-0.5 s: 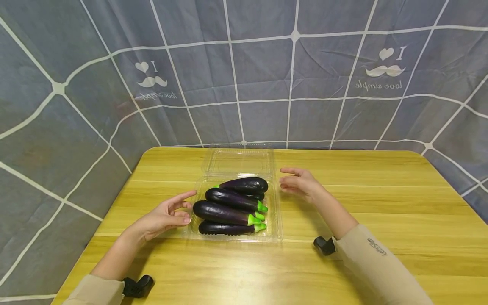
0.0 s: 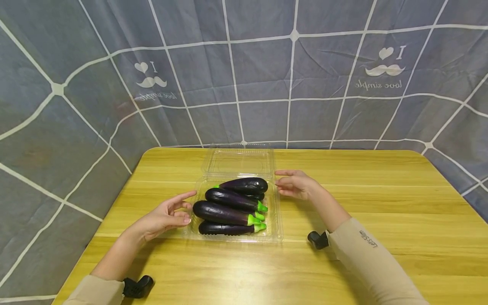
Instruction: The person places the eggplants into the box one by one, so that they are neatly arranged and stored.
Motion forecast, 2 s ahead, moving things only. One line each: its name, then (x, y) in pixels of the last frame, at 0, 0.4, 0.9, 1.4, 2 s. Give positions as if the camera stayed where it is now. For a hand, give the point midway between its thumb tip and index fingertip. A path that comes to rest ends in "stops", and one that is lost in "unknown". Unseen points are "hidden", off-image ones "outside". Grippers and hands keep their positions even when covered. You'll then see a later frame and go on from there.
clear plastic hinged box lid: (239, 160) (240, 159) (241, 153) (238, 144) (236, 149)
left hand: (190, 207) (190, 207) (190, 206) (190, 202) (185, 194)

